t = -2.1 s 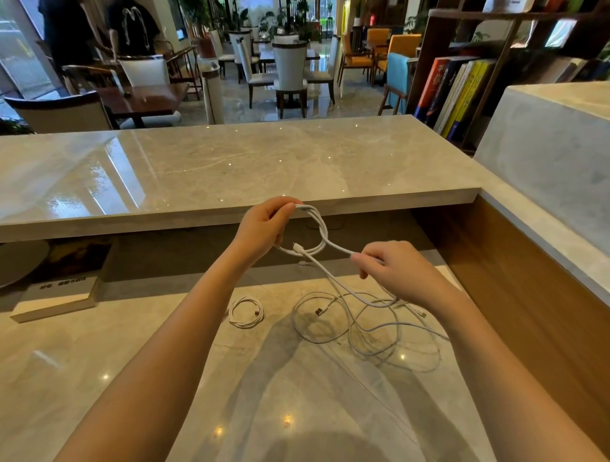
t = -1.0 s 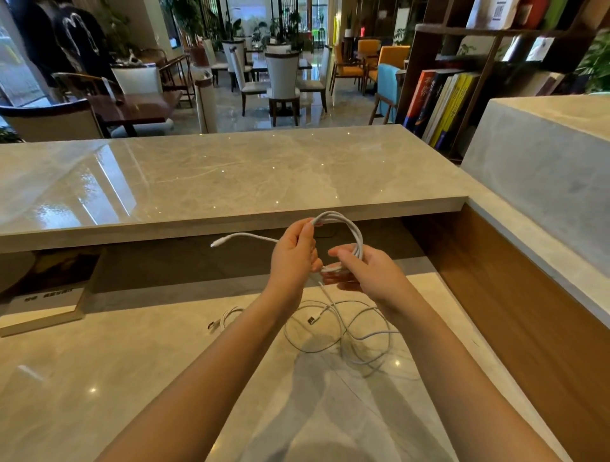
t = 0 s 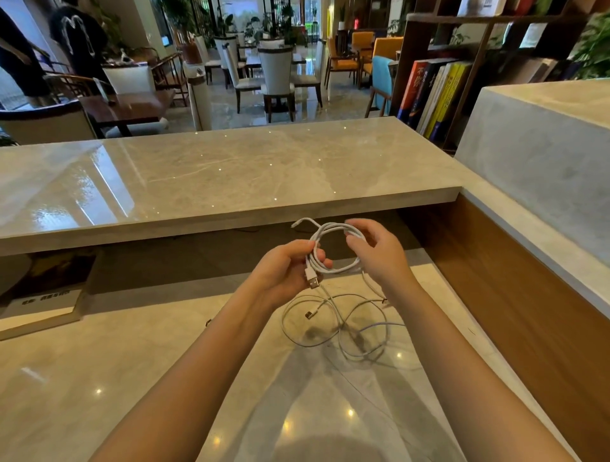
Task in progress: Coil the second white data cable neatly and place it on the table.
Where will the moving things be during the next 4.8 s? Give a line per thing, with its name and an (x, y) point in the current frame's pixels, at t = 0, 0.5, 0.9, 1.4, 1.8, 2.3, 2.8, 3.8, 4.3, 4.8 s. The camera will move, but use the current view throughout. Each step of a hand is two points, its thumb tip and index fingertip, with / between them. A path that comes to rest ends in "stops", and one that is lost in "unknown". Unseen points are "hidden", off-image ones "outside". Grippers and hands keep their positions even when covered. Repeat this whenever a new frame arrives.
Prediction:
white data cable: (335, 248) (324, 256) (328, 262) (323, 257) (307, 274) (329, 265) (331, 253) (330, 247) (319, 252) (317, 256)
left hand: (316, 246)/(325, 246) (312, 235)/(322, 246) (315, 241)/(326, 246) (321, 236)/(317, 230) (321, 253)/(317, 258) (326, 239)/(337, 245) (325, 231)/(331, 230) (313, 223)/(335, 232) (298, 230)/(317, 233) (297, 244)/(309, 244)
right hand: (349, 234)/(344, 220) (329, 238)/(316, 237) (328, 245)/(317, 245) (333, 237)/(338, 239) (319, 238)/(325, 237) (337, 227)/(331, 242) (331, 245)/(325, 239) (345, 230)/(331, 228) (332, 273)/(326, 270) (334, 255)/(322, 252)

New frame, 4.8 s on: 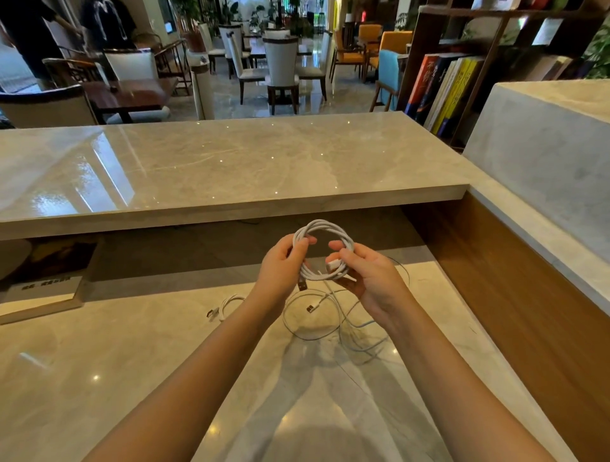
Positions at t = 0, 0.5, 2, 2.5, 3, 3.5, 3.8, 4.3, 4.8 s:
white data cable: (322, 250) (307, 258) (315, 305) (312, 314) (310, 321) (311, 328) (314, 333) (307, 329) (306, 331)
left hand: (303, 236)/(315, 237) (288, 240)/(307, 242) (298, 273)/(316, 282) (300, 285)/(310, 290) (296, 291)/(305, 284) (290, 300)/(298, 286) (295, 305)/(300, 293) (304, 296)/(304, 281) (306, 297)/(302, 277)
right hand: (340, 250)/(327, 245) (316, 266)/(305, 266) (314, 272)/(304, 272) (318, 274)/(305, 265) (319, 279)/(310, 276) (309, 296)/(301, 287) (312, 299)/(306, 295) (306, 298)/(306, 302) (307, 293)/(308, 300)

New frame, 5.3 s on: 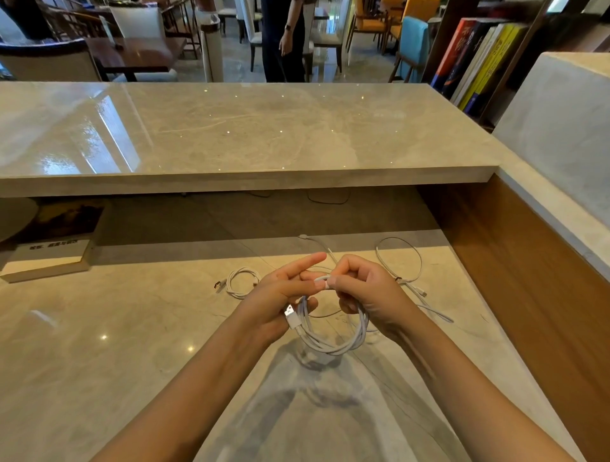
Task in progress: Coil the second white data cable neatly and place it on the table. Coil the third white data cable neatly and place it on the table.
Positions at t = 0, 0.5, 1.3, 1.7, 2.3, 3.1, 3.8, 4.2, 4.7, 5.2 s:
white data cable: (331, 319) (325, 322) (268, 310) (227, 273) (229, 269) (265, 288) stops
white data cable: (429, 311) (429, 311) (429, 311) (429, 311) (429, 311) (368, 287) (395, 268) (455, 261) (460, 258) (543, 185)
left hand: (327, 287)/(328, 256) (319, 292)/(328, 269) (273, 289)/(280, 280) (219, 288)/(214, 273) (216, 286)/(222, 268) (326, 288)/(327, 280) (341, 282)/(350, 276) (342, 225)/(357, 215) (371, 180)/(379, 161) (396, 109)/(420, 98)
right hand: (325, 281)/(330, 284) (323, 279)/(327, 285) (283, 296)/(282, 289) (260, 273)/(262, 269) (257, 274)/(259, 265) (377, 321)/(373, 316) (390, 271)/(386, 252) (379, 230)/(368, 235) (400, 192)/(388, 193) (450, 198)/(429, 213)

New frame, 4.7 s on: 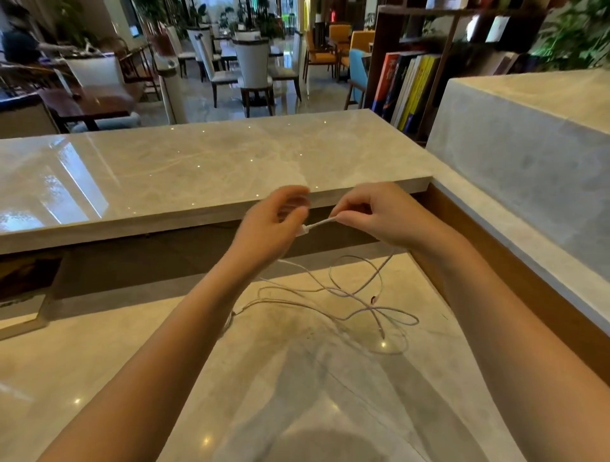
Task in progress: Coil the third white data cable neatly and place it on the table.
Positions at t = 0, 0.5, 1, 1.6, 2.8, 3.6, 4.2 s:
white data cable: (343, 267) (381, 208) (346, 248) (363, 253) (354, 257) (337, 249) (302, 238)
left hand: (305, 204)/(312, 187) (308, 144)/(325, 134) (342, 205)/(356, 198) (331, 225)/(351, 234) (306, 230)/(314, 229) (306, 219)/(323, 233) (273, 210)/(278, 216)
right hand: (333, 212)/(325, 213) (379, 212)/(364, 227) (331, 236)/(329, 241) (345, 216)/(331, 222) (337, 221)/(326, 227) (336, 212)/(329, 220) (383, 273)/(377, 290)

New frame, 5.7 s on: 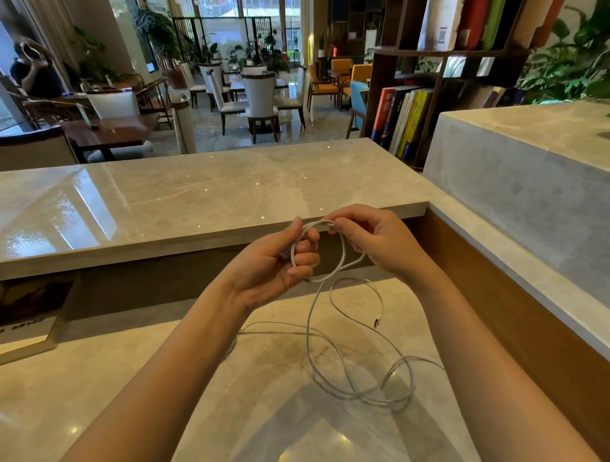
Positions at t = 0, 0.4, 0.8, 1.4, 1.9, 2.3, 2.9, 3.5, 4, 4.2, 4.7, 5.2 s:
white data cable: (326, 267) (327, 265) (326, 268) (326, 268) (329, 278) (332, 273) (323, 259) (320, 258) (298, 210) (290, 218) (326, 247) (306, 215)
left hand: (307, 222)/(320, 238) (303, 217)/(326, 235) (310, 226)/(324, 239) (310, 225)/(320, 240) (324, 229)/(328, 248) (319, 227)/(322, 254) (296, 211)/(321, 230) (310, 215)/(338, 230) (264, 179)/(286, 181) (298, 206)/(310, 209) (317, 219)/(333, 241) (282, 190)/(293, 199)
right hand: (334, 222)/(320, 221) (340, 219)/(334, 224) (336, 229)/(333, 231) (336, 225)/(329, 228) (327, 226)/(317, 237) (332, 225)/(321, 216) (334, 243)/(323, 222) (331, 227)/(316, 233) (330, 289)/(325, 310) (298, 286)/(307, 292) (355, 206)/(342, 212) (328, 274)/(317, 278)

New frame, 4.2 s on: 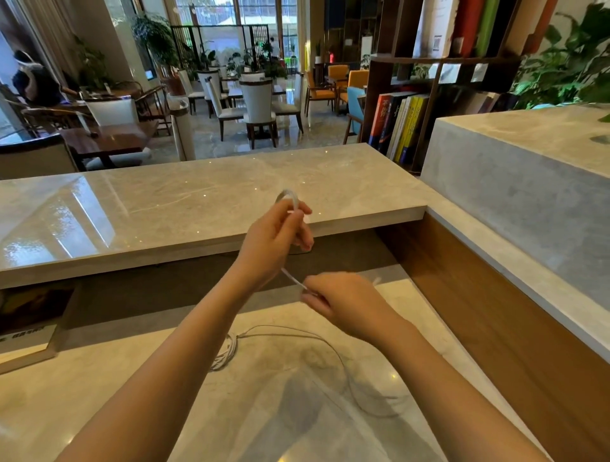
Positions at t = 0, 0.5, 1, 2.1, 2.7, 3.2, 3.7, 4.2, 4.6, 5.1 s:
white data cable: (291, 224) (326, 253) (306, 221) (327, 262) (331, 255) (321, 266) (300, 276) (300, 261) (311, 259) (317, 270)
left hand: (298, 212)/(310, 215) (317, 225)/(333, 247) (283, 197)/(294, 206) (314, 235)/(319, 254) (312, 232)/(332, 241) (309, 244)/(323, 255) (286, 249)/(299, 248) (283, 243)/(297, 236) (295, 250)/(306, 244) (305, 262)/(317, 261)
right hand: (299, 291)/(308, 297) (354, 212)/(342, 218) (328, 279)/(318, 283) (343, 233)/(344, 241) (336, 250)/(329, 242) (319, 272)/(317, 269) (334, 287)/(322, 288) (320, 290)/(323, 299) (323, 261)/(316, 259) (328, 273)/(320, 276)

